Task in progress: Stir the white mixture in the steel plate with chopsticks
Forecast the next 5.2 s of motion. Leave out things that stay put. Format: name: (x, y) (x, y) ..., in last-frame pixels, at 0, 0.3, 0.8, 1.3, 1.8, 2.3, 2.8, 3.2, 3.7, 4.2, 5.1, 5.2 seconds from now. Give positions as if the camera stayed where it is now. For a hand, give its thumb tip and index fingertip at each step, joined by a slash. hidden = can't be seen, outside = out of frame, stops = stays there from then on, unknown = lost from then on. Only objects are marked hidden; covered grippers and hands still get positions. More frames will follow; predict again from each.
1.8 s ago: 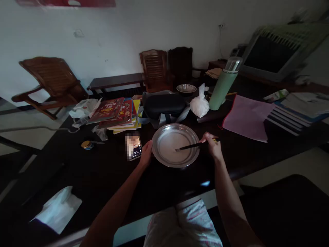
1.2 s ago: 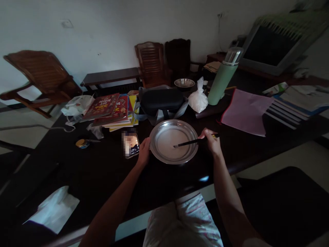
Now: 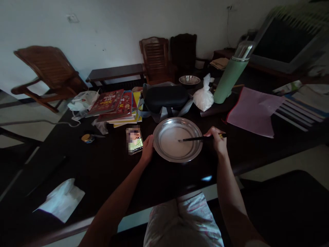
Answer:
pair of black chopsticks: (203, 138) (203, 137) (195, 138) (201, 140) (199, 135) (196, 140) (201, 140) (196, 139) (201, 139) (199, 135) (198, 135) (201, 139)
right hand: (210, 128)/(205, 137) (209, 128)/(204, 137) (203, 131)/(200, 138) (209, 128)/(204, 138) (205, 129)/(202, 137) (204, 131)/(201, 139) (208, 128)/(204, 138) (203, 131)/(201, 139) (209, 128)/(204, 138) stops

